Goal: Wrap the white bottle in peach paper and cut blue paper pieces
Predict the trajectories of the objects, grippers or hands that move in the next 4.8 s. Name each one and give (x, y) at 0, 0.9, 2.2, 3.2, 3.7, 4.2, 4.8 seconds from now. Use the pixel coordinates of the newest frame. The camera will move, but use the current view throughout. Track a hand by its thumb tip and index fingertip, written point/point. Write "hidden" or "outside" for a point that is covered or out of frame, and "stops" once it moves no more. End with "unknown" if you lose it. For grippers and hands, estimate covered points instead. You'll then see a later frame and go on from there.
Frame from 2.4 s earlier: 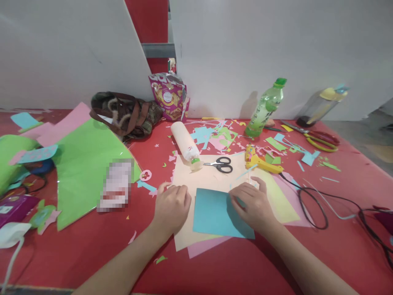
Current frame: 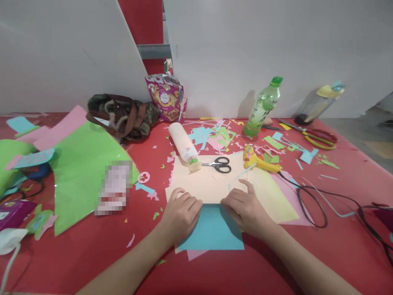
blue paper sheet: (211, 228) (216, 221) (215, 221) (218, 184) (218, 193) (214, 214) (219, 221)
left hand: (198, 204)/(199, 211) (198, 204)/(202, 205) (195, 203)/(196, 209) (172, 179)/(173, 191) (184, 192)/(197, 199) (211, 225)/(214, 202) (193, 190)/(193, 183)
right hand: (228, 202)/(223, 208) (232, 195)/(224, 199) (238, 189)/(236, 197) (243, 181)/(247, 185) (242, 180)/(246, 182) (237, 190)/(240, 193) (245, 180)/(249, 182)

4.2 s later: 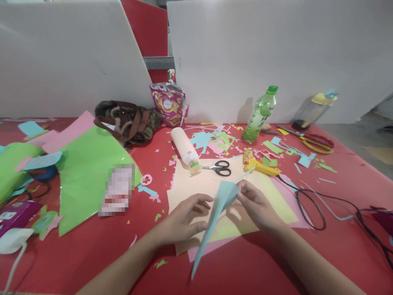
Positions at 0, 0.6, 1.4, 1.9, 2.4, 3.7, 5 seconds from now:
blue paper sheet: (215, 215) (219, 222) (216, 232) (214, 234) (214, 234) (217, 204) (194, 259)
left hand: (212, 224)/(214, 203) (195, 191)/(194, 185) (209, 220)/(209, 198) (204, 213)/(205, 198) (202, 210)/(205, 195) (210, 179)/(206, 170) (216, 205)/(214, 215)
right hand: (236, 191)/(239, 195) (244, 182)/(248, 184) (234, 189)/(230, 189) (235, 191)/(232, 195) (236, 190)/(232, 190) (220, 179)/(220, 186) (224, 201)/(222, 210)

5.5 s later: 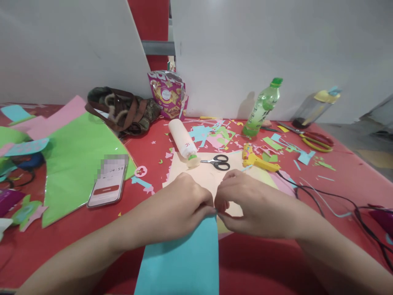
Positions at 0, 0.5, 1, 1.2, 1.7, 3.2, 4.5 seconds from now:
blue paper sheet: (183, 261) (186, 262) (216, 211) (220, 205) (221, 204) (214, 185) (215, 187)
left hand: (216, 207)/(209, 220) (212, 206)/(205, 220) (213, 182)/(219, 183) (214, 184)/(215, 190) (206, 180)/(206, 190) (193, 177)/(193, 186) (197, 184)/(199, 192)
right hand: (227, 208)/(222, 217) (223, 206)/(227, 218) (224, 179)/(223, 188) (223, 182)/(221, 192) (229, 180)/(227, 189) (232, 175)/(231, 187) (238, 172)/(234, 178)

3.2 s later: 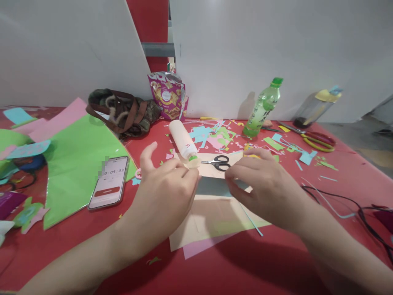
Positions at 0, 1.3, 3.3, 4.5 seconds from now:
blue paper sheet: (215, 187) (216, 188) hidden (230, 197)
left hand: (194, 179)/(194, 188) (198, 185)/(199, 194) (175, 163)/(171, 172) unknown
right hand: (233, 177)/(232, 188) (239, 173)/(235, 179) unknown

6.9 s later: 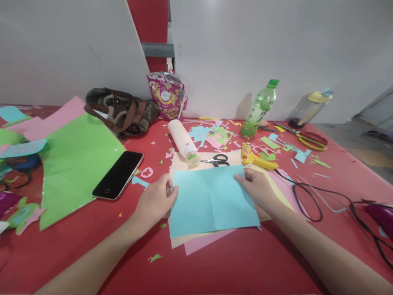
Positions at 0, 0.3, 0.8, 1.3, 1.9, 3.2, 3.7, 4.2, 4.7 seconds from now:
blue paper sheet: (213, 199) (205, 208) (205, 210) (205, 211) (206, 211) (203, 213) (205, 210) (210, 207) (218, 199)
left hand: (176, 186)/(171, 189) (196, 205)/(197, 186) (200, 205)/(199, 187) (201, 205)/(198, 188) (201, 205)/(198, 188) (194, 191)/(197, 180) (195, 192)/(197, 180) (207, 230)/(199, 183) (206, 223)/(197, 179)
right hand: (235, 176)/(236, 179) (226, 180)/(227, 177) (230, 176)/(226, 173) (229, 177)/(227, 177) (231, 180)/(227, 180) (230, 180)/(225, 177) (229, 181)/(227, 176) (232, 179)/(227, 176) (232, 179)/(231, 174)

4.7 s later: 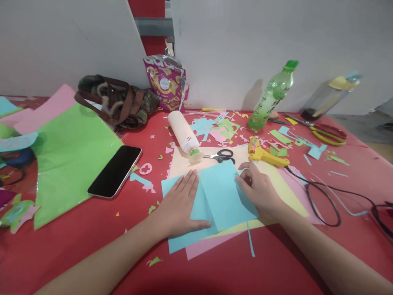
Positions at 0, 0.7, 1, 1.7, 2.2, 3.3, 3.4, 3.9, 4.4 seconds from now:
blue paper sheet: (222, 199) (226, 196) (227, 194) (230, 194) (239, 183) (220, 184) (222, 176) (221, 183) (213, 193)
blue paper half-sheet: hidden (184, 211) (184, 211) (186, 216) (187, 220) stops
right hand: (238, 177)/(237, 172) (240, 179)/(236, 176) (241, 184)/(241, 179) (249, 203)/(257, 200) (254, 191)/(253, 192) (243, 180)/(253, 191) (247, 176)/(257, 191) (242, 189)/(245, 163) (235, 209)/(230, 181)

